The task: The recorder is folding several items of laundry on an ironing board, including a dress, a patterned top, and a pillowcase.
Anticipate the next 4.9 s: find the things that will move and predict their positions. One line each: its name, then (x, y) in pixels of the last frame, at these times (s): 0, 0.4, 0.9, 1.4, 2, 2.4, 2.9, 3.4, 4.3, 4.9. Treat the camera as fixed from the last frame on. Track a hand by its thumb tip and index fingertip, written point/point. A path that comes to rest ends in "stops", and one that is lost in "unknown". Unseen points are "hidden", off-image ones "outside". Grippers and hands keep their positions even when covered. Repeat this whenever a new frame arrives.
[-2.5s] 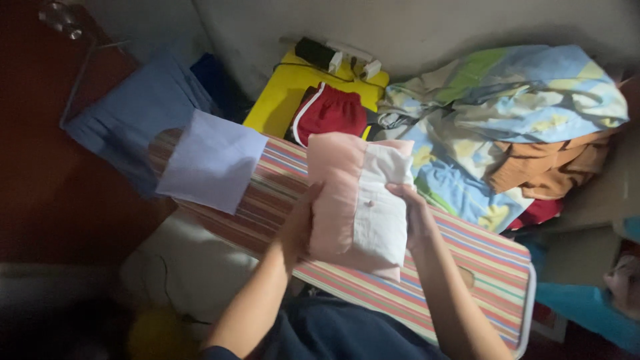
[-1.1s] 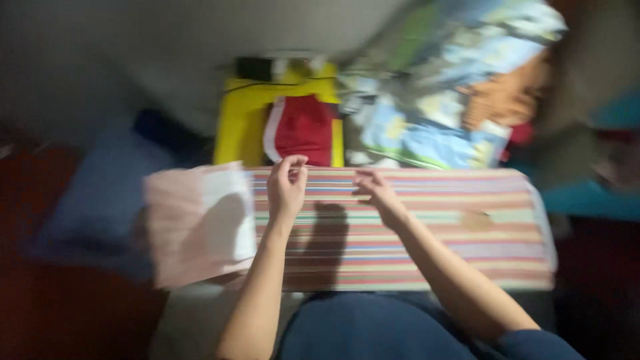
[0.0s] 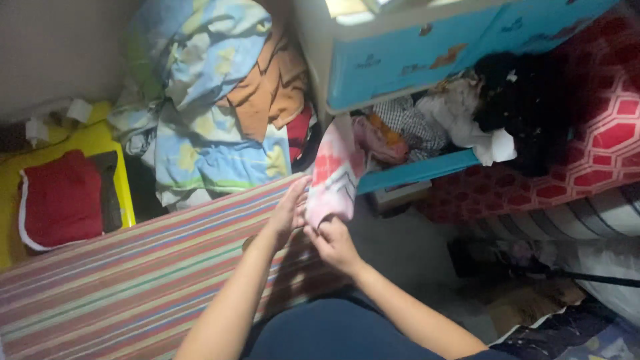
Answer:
pastel zigzag pillowcase: (334, 175) (360, 180) (263, 251) (205, 272) (221, 256) (224, 265) (227, 270) (219, 271) (215, 264) (76, 233)
left hand: (302, 194)/(306, 187) (353, 189)/(359, 185) (214, 269)/(234, 266) (113, 302)/(95, 287) (148, 273)/(157, 267) (116, 326)/(125, 331) (169, 258)/(168, 257) (119, 321)/(117, 324) (113, 330)/(120, 332) outside
right hand: (311, 234)/(322, 238) (341, 249)/(346, 233) (317, 188)/(304, 189) (221, 273)/(226, 268) (256, 253)/(257, 247) (330, 254)/(336, 249) (253, 242)/(264, 224) (304, 244)/(317, 232) (308, 234)/(312, 235) (306, 108)/(296, 111)

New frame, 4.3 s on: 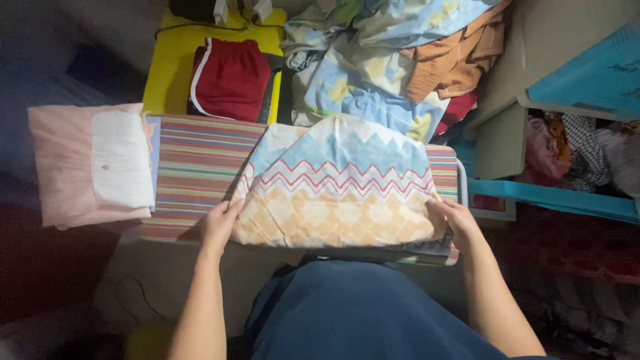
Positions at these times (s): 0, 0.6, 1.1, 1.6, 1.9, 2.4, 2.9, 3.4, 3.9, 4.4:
pastel zigzag pillowcase: (338, 187) (337, 85) (353, 172) (345, 191) (345, 192) (345, 195) (344, 199) (341, 198) (339, 206) (344, 182)
left hand: (239, 198)/(238, 204) (131, 14)/(155, 16) (247, 210)/(247, 207) (244, 233)/(236, 234) (260, 175)/(250, 180) (246, 192)/(228, 186) (249, 153)/(244, 154) (251, 151)/(243, 154) (244, 151)/(238, 149) (238, 113)/(238, 114)
right hand: (430, 201)/(428, 205) (584, 62)/(566, 63) (463, 218)/(459, 216) (442, 231)/(442, 234) (425, 185)/(434, 189) (433, 201)/(448, 204) (434, 165)/(442, 164) (437, 162)/(437, 161) (421, 158)/(430, 154) (471, 127)/(473, 122)

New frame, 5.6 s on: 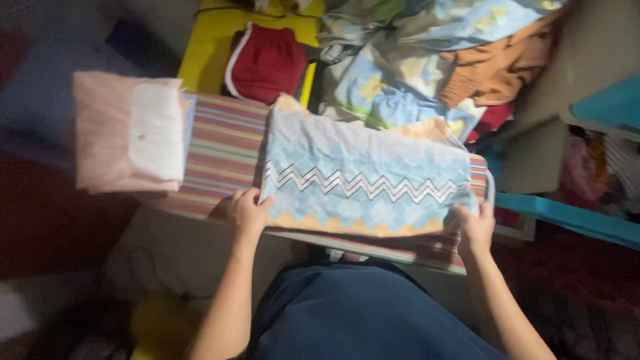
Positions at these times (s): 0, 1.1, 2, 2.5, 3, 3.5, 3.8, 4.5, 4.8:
pastel zigzag pillowcase: (366, 175) (320, 160) (322, 165) (368, 96) (351, 172) (348, 171) (356, 166) (356, 167) (347, 171)
left hand: (271, 200)/(257, 197) (284, 173)/(274, 178) (280, 141)/(276, 145) (301, 136)/(309, 113) (324, 178)/(310, 159) (319, 156)/(308, 151) (320, 157)/(306, 142) (396, 138)/(388, 132) (377, 137)/(366, 132)
right hand: (450, 207)/(456, 202) (321, 198)/(310, 191) (369, 141)/(365, 141) (434, 149)/(430, 135) (409, 187)/(414, 174) (401, 172)/(398, 168) (414, 151)/(415, 151) (392, 195)/(399, 192) (387, 195)/(396, 192)

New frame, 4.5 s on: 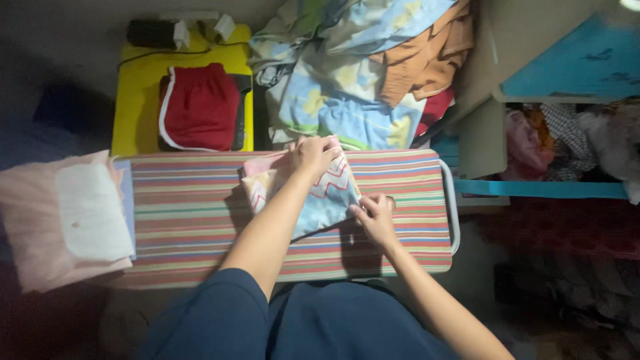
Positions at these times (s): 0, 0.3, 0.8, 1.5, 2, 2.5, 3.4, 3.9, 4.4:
pastel zigzag pillowcase: (310, 190) (302, 197) (306, 190) (302, 164) (307, 196) (311, 180) (314, 199) (316, 191) (238, 139)
left hand: (340, 154)/(332, 148) (321, 158)/(311, 153) (267, 194)/(257, 178) (236, 189)/(235, 186) (281, 207)/(260, 189) (266, 150)/(270, 146) (288, 209)/(268, 206) (284, 190)/(262, 191) (222, 135)/(239, 130)
right hand: (352, 209)/(359, 204) (347, 210)/(356, 204) (337, 164)/(342, 150) (393, 159)/(387, 152) (360, 181)/(361, 181) (353, 142)/(349, 139) (349, 187)/(355, 192) (347, 179)/(364, 167) (303, 137)/(299, 136)

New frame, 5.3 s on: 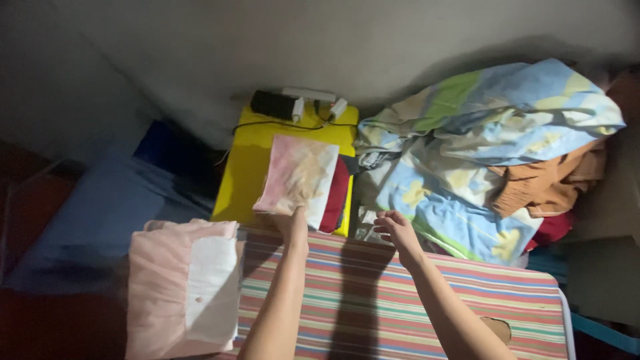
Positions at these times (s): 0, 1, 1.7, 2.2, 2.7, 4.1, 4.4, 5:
blue and green floral cloth: (510, 112) (495, 105) (562, 328) (453, 326) (444, 266) (481, 320) (515, 346) (527, 326)
left hand: (306, 208)/(293, 203) (404, 203)/(405, 191) (431, 300)/(437, 279) (381, 274)/(374, 267) (360, 244)/(363, 236) (392, 282)/(390, 282) (482, 316)/(479, 309) (452, 340)/(459, 302)
right hand: (382, 217)/(380, 216) (529, 131)/(528, 127) outside/(628, 284) (425, 339)/(453, 313) (501, 310)/(498, 294) (577, 336)/(578, 334) (525, 359)/(555, 328) (595, 303)/(591, 293)

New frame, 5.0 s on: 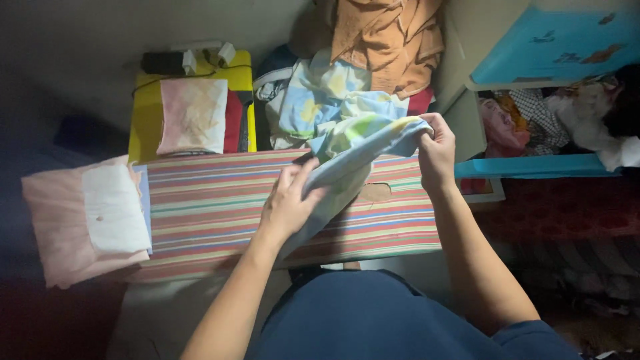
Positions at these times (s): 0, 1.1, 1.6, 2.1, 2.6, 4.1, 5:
blue and green floral cloth: (352, 150) (342, 160) (330, 174) (342, 161) (351, 179) stops
left hand: (321, 191)/(319, 160) (352, 187)/(358, 188) (287, 166)/(302, 161) (318, 163)/(327, 161) (319, 176)/(289, 135) (350, 172)/(339, 154) (309, 163)/(315, 148)
right hand: (416, 129)/(411, 121) (367, 176)/(365, 175) (395, 165)/(397, 169) (365, 174)/(358, 171) (413, 145)/(402, 144) (365, 172)/(360, 142) (390, 136)/(377, 131)

